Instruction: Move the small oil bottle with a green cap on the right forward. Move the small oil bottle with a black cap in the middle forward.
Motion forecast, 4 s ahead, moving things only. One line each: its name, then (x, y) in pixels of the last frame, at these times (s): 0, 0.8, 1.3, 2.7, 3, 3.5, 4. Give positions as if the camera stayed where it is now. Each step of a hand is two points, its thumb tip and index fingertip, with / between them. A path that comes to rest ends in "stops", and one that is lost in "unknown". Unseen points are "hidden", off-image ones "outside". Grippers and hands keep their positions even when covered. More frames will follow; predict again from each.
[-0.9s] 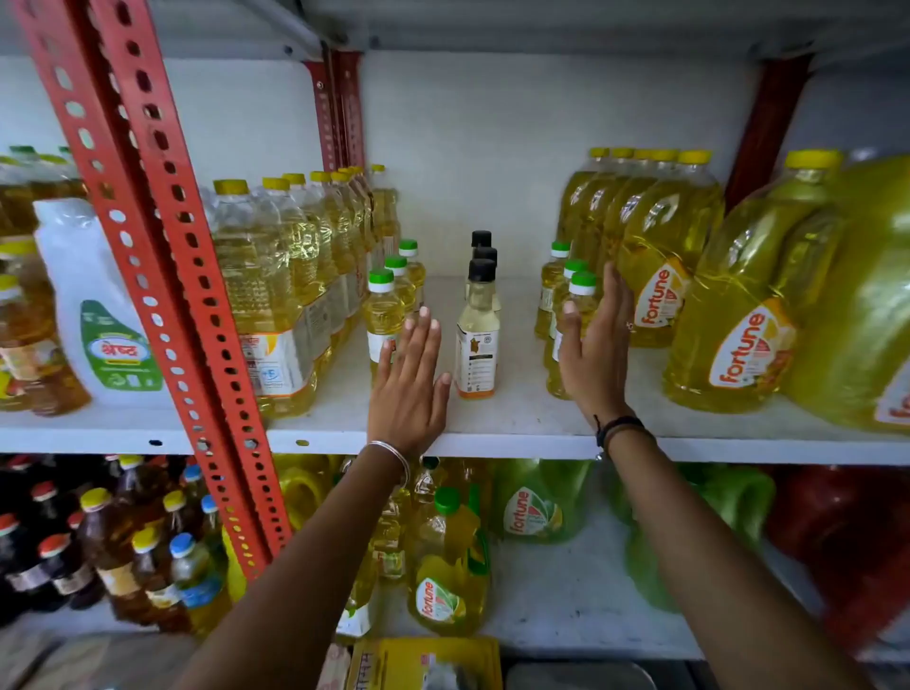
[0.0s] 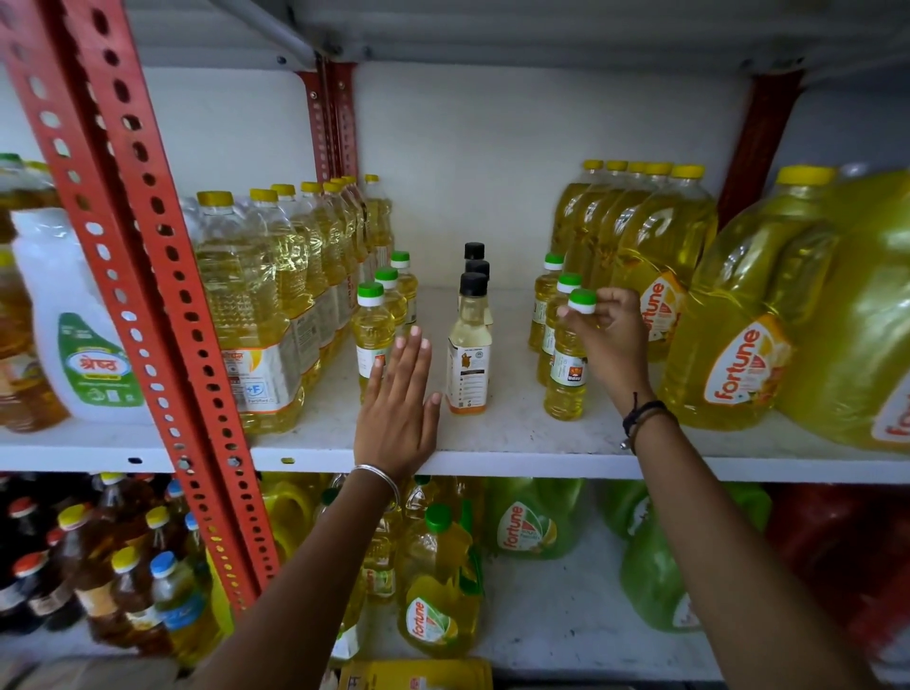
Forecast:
small oil bottle with green cap: (570, 359) (586, 386) (591, 378) stops
small oil bottle with black cap: (469, 350) (469, 350) (469, 350) (467, 357) (469, 361) (476, 379) (474, 379)
left hand: (435, 388)/(421, 338) (435, 388)/(421, 339) (419, 390)/(403, 341) (373, 392)/(361, 341) stops
right hand: (561, 309)/(592, 294) (581, 334)/(591, 318) (601, 319)/(634, 299) (455, 312)/(478, 307) (459, 323)/(471, 321) (466, 337)/(479, 330) (465, 339)/(492, 322)

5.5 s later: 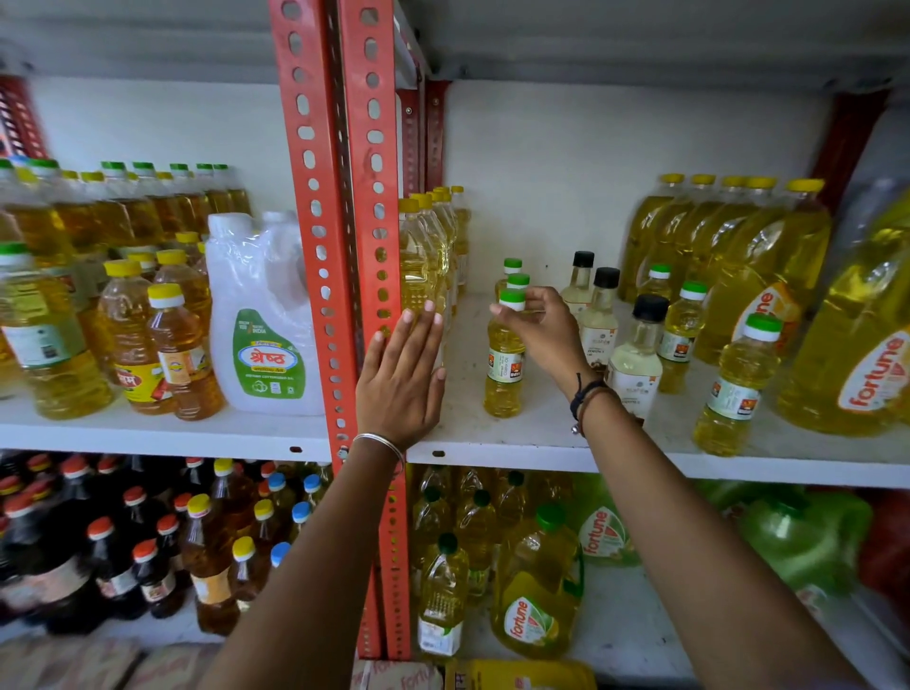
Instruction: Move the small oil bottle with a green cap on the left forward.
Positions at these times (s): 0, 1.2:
small oil bottle with green cap: (505, 357) (517, 378)
right hand: (493, 306)/(514, 296) (508, 327)/(512, 313)

